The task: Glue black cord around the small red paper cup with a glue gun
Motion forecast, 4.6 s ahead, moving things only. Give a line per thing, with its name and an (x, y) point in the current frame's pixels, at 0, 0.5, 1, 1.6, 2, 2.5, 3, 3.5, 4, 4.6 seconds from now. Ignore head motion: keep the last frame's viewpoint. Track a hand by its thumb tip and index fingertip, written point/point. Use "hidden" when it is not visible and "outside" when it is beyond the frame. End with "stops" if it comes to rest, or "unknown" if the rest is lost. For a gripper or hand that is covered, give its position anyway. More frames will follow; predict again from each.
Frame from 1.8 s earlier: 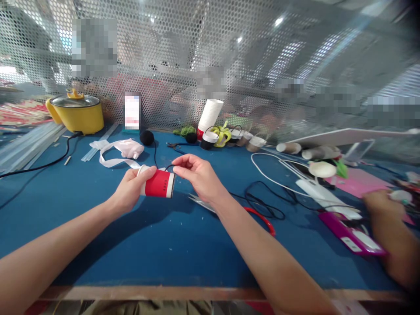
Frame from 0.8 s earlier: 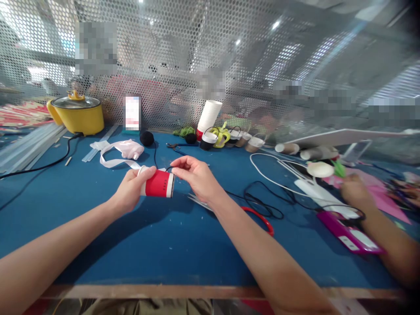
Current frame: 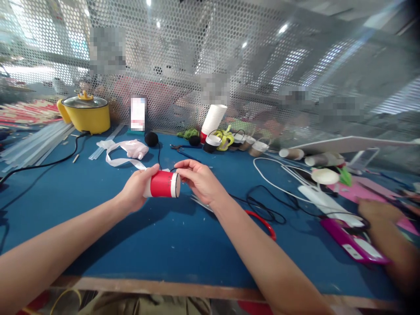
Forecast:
small red paper cup: (162, 184) (161, 184) (160, 176) (160, 180) (161, 183) (160, 186) (159, 183) (156, 177) stops
black cord: (173, 171) (173, 171) (175, 168) (172, 171) (171, 175) (172, 179) (169, 178) (166, 175) stops
blue glue gun: hidden (207, 168) (207, 168) (207, 168) (207, 168) (207, 168) (207, 168) (201, 160) (206, 171) (204, 173)
left hand: (162, 164)/(163, 174) (160, 166)/(164, 173) (157, 166)/(158, 182) (168, 171)/(170, 177) (168, 173)/(168, 179) (168, 174)/(164, 181) (166, 172)/(163, 179) (161, 168)/(160, 175) stops
right hand: (176, 170)/(176, 166) (175, 171)/(175, 168) (180, 163)/(182, 169) (172, 170)/(179, 180) (176, 163)/(164, 173) (182, 159)/(161, 173) (201, 153)/(199, 155) (205, 172)/(207, 163) (196, 182)/(200, 191) (196, 184)/(200, 194)

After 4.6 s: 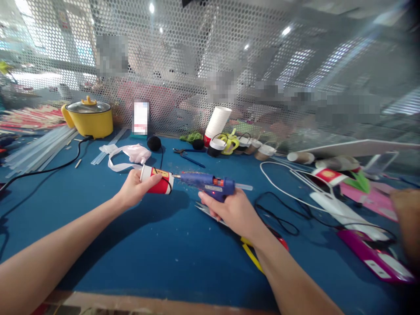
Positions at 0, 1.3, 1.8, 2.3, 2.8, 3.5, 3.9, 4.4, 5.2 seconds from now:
left hand: (163, 176)/(165, 183) (159, 170)/(161, 176) (159, 169)/(161, 176) (160, 171)/(160, 178) (161, 173)/(161, 179) (157, 167)/(158, 173) (157, 167)/(159, 173) (161, 174)/(160, 183) (163, 177)/(166, 185)

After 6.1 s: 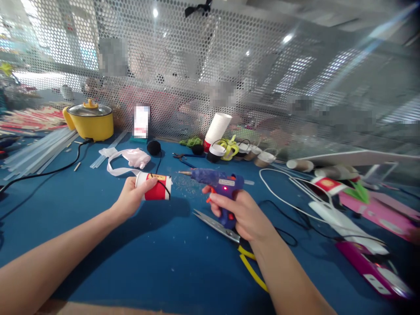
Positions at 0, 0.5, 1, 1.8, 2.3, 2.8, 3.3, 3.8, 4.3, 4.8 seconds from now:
small red paper cup: (155, 187) (156, 188) (159, 193) (162, 198) stops
black cord: (165, 188) (166, 192) (160, 184) (174, 180) stops
blue glue gun: (218, 181) (202, 178) (209, 184) stops
left hand: (158, 178)/(158, 186) (163, 185)/(155, 197) (167, 192)/(164, 202) (164, 183)/(164, 194) (162, 187)/(163, 200) (162, 188)/(163, 202) (162, 189)/(163, 202) (163, 189)/(165, 203) (163, 189)/(166, 204) (163, 190)/(163, 207)
right hand: (208, 193)/(204, 191) (203, 180)/(210, 189) (167, 196)/(168, 194) (176, 182)/(177, 179) (177, 182)/(178, 179) (176, 184)/(177, 180) (177, 183)/(178, 180) (178, 183)/(179, 179) (177, 184)/(178, 181) (176, 186)/(178, 182)

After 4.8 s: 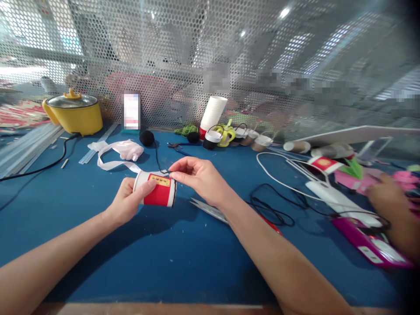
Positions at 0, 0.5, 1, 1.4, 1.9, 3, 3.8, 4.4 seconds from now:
small red paper cup: (157, 191) (157, 192) (152, 183) stops
left hand: (155, 181)/(158, 198) (156, 182)/(158, 199) (151, 170)/(155, 183) (156, 178)/(147, 199) (156, 182)/(147, 203) (150, 166)/(155, 175) (155, 176)/(155, 192) (151, 165)/(154, 175)
right hand: (170, 175)/(171, 171) (171, 178)/(171, 175) (173, 168)/(175, 178) (171, 178)/(171, 179) (172, 179)/(172, 180) (168, 177)/(170, 182) (170, 179)/(172, 184) (168, 175)/(169, 183)

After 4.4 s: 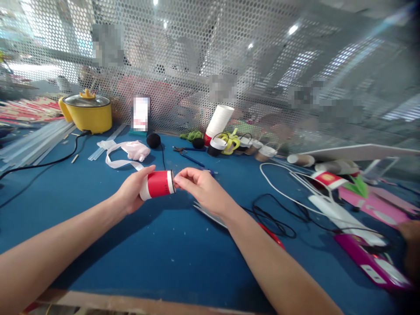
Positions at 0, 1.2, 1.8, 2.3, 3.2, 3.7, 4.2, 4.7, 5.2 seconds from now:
small red paper cup: (157, 185) (174, 177) (167, 179) (164, 186) (161, 186) stops
black cord: (172, 175) (190, 172) (181, 176) (174, 188) (169, 189) stops
blue glue gun: (210, 173) hidden hidden hidden (208, 175) (203, 189) (202, 190) (202, 191) (202, 187)
left hand: (158, 166)/(161, 176) (178, 189)/(185, 184) (174, 177)/(174, 180) (172, 178)/(168, 183) (168, 181)/(162, 187) (167, 180)/(156, 188) (168, 180)/(162, 186) stops
right hand: (175, 177)/(175, 184) (189, 165)/(195, 175) (186, 162)/(175, 170) (187, 159)/(171, 170) (201, 186)/(202, 189) (199, 197)/(206, 206) (199, 199)/(202, 207) (199, 199)/(206, 209) (199, 195)/(203, 203)

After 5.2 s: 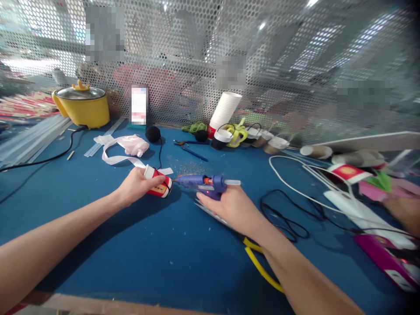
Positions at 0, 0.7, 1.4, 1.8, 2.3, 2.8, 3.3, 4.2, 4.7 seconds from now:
black cord: (167, 186) (167, 186) (167, 185) (167, 185) (167, 185) (168, 185) (168, 181) (164, 171) (179, 169)
blue glue gun: (203, 184) (202, 180) (201, 181) (202, 189) (201, 191) (200, 181) (220, 157) (217, 173) hidden
right hand: (200, 193)/(204, 201) (199, 190)/(207, 201) (199, 191)/(204, 199) (200, 197)/(204, 206) (199, 200)/(200, 206) (198, 189)/(203, 198) (211, 166)/(214, 170) (165, 179)/(169, 182) (178, 168)/(178, 164)

